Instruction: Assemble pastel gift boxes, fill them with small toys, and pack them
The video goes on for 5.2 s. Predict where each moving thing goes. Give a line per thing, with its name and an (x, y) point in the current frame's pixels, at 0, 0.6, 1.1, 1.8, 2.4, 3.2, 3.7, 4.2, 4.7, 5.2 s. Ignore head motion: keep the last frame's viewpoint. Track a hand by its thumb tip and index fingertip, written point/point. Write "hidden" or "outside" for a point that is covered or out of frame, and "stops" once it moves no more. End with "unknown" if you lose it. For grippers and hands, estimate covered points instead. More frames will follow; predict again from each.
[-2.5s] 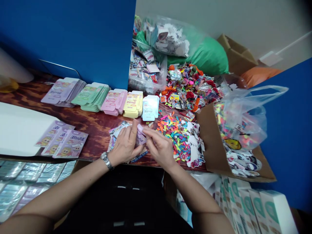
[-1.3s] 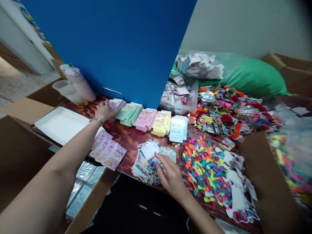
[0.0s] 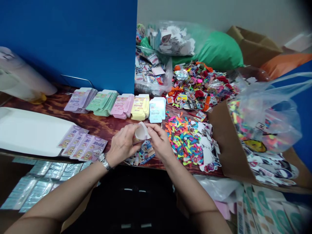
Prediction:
purple gift box: (140, 133) (140, 135) (140, 138) (133, 128) (134, 130) (152, 131) (156, 128) (158, 128) (159, 131) (162, 134)
shiny card: hidden hidden hidden (148, 135) (159, 128) hidden hidden hidden hidden hidden
cartoon sticker: hidden hidden hidden hidden hidden hidden hidden hidden (194, 123) (186, 124)
left hand: (140, 140)/(139, 125) (140, 141)/(137, 119) (142, 141)/(139, 120) (139, 141)/(132, 119) (136, 138)/(131, 125) (143, 141)/(142, 125) (145, 141)/(144, 125) (147, 142)/(147, 125) (148, 143)/(148, 126) (152, 145)/(152, 128)
right hand: (147, 128)/(142, 126) (144, 134)/(141, 129) (144, 141)/(142, 126) (151, 140)/(151, 128) (168, 131)/(166, 125) (199, 115)/(198, 113) (191, 118)/(190, 114) (188, 123)/(187, 121) (193, 124)/(191, 125) (183, 125)/(183, 124)

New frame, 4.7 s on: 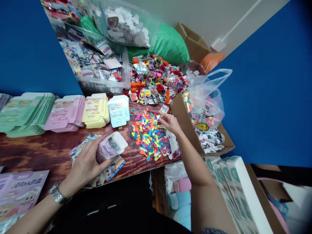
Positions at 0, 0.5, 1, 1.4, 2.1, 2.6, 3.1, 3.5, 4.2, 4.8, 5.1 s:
purple gift box: (110, 148) (115, 148) (119, 144) (119, 144) (114, 142) (113, 142) (113, 142) (115, 143) (109, 144) (106, 147) (105, 151)
cartoon sticker: (159, 118) (152, 120) (127, 138) hidden hidden hidden hidden hidden hidden hidden hidden
yellow-green toy packet: hidden hidden hidden hidden hidden hidden (151, 96) (141, 98) (117, 132) (112, 139) (111, 145)
thin red toy brush: hidden hidden hidden hidden hidden hidden hidden (149, 109) (130, 140) (130, 136) hidden
left hand: (111, 155)/(107, 136) (116, 156)/(112, 137) (118, 151)/(115, 134) (118, 151)/(115, 133) (114, 149)/(109, 129) (112, 150)/(107, 130) (115, 150)/(108, 130) (117, 152)/(109, 133) (116, 155)/(107, 137) (112, 156)/(100, 137) (112, 156)/(102, 137)
right hand: (158, 120)/(157, 120) (149, 122)/(149, 121) (127, 141)/(124, 138) (125, 143)/(120, 142) (148, 104)/(148, 103) (144, 99)/(147, 99) (151, 94)/(153, 98) (141, 100)/(147, 104) (115, 140)/(122, 141) (129, 132)/(129, 128) (112, 144)/(111, 134)

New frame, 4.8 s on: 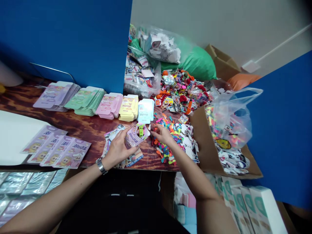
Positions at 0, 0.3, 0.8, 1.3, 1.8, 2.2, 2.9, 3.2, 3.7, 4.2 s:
purple gift box: (135, 136) (137, 138) (136, 136) (133, 137) (133, 137) (137, 136) (135, 139) (134, 139) (124, 144) (76, 147)
left hand: (138, 144)/(132, 127) (138, 145)/(135, 127) (137, 144)/(132, 128) (137, 144)/(132, 128) (135, 143)/(131, 126) (138, 145)/(132, 124) (137, 148)/(133, 126) (137, 147)/(130, 125) (125, 152)/(126, 131) (92, 150)/(88, 132)
right hand: (152, 130)/(152, 127) (144, 133)/(144, 126) (147, 131)/(145, 126) (142, 137)/(139, 132) (141, 136)/(138, 133) (144, 142)/(139, 135) (143, 139)/(139, 135) (142, 140)/(134, 135) (131, 147)/(131, 132) (120, 152)/(113, 142)

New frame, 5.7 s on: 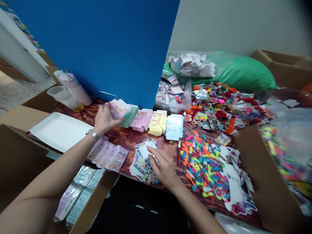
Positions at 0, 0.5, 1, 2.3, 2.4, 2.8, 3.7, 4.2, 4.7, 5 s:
purple gift box: (118, 110) (154, 142) (155, 148) (139, 138) (140, 140) (150, 143) (143, 141) (155, 150) (158, 150) (161, 151)
shiny card: hidden hidden hidden (150, 147) (152, 146) (179, 138) (164, 151) (164, 148) hidden hidden
left hand: (124, 118)/(111, 105) (151, 151)/(152, 136) (154, 155)/(154, 136) (150, 148)/(141, 130) (149, 151)/(142, 130) (151, 152)/(147, 135) (143, 149)/(139, 133) (154, 157)/(153, 140) (155, 156)/(156, 139) (159, 158)/(160, 139)
right hand: (150, 156)/(146, 147) (158, 150)/(155, 139) (159, 149)/(157, 144) (150, 153)/(155, 140) (153, 152)/(156, 140) (189, 144)/(189, 138) (177, 153)/(174, 153) (170, 151)/(164, 145) (206, 152)/(202, 149) (203, 149)/(201, 145)

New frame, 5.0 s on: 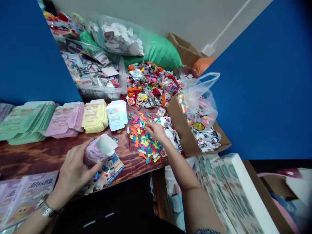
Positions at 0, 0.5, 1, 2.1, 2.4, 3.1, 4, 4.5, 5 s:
purple gift box: (99, 151) (101, 148) (105, 148) (104, 150) (108, 150) (110, 151) (122, 147) stops
small square toy packet: (161, 112) (157, 112) (154, 108) hidden hidden hidden hidden hidden hidden
white cartoon sticker: hidden hidden hidden (167, 129) (163, 122) (155, 124) hidden hidden hidden
left hand: (102, 158)/(94, 138) (105, 155)/(97, 135) (109, 156)/(100, 138) (110, 156)/(100, 140) (112, 157)/(104, 140) (115, 158)/(106, 140) (122, 154)/(118, 138) (123, 154)/(116, 138) (122, 156)/(114, 138)
right hand: (148, 126)/(147, 124) (155, 114)/(157, 112) (150, 110)/(155, 99) (167, 132)/(166, 129) (161, 124)/(161, 121) (154, 124)/(155, 122) (132, 142)/(133, 144) (147, 123)/(146, 122) (149, 126)/(146, 125)

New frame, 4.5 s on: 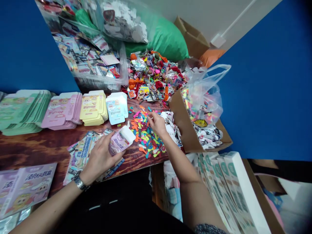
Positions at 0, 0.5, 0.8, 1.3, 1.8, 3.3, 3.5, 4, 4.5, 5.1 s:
purple gift box: (120, 141) (120, 142) (118, 143) (116, 144) (117, 144) (109, 141) (108, 142) (108, 145) (108, 145) (106, 148)
thin red toy brush: (129, 127) (129, 127) (129, 127) (129, 127) (129, 127) (127, 132) (123, 134) hidden hidden hidden
left hand: (123, 149)/(115, 132) (122, 150)/(114, 133) (120, 152)/(112, 134) (120, 152)/(110, 134) (120, 152)/(111, 134) (114, 149)/(105, 129) (112, 150)/(103, 130) (117, 152)/(104, 131) (113, 155)/(108, 136) (112, 155)/(97, 133)
right hand: (149, 118)/(147, 117) (150, 121)/(147, 120) (153, 122)/(150, 119) (154, 119)/(153, 115) (153, 120)/(151, 119) (130, 144)/(126, 142) (131, 138)/(123, 134) (116, 145)/(111, 142) (118, 143)/(110, 133) (112, 147)/(103, 144)

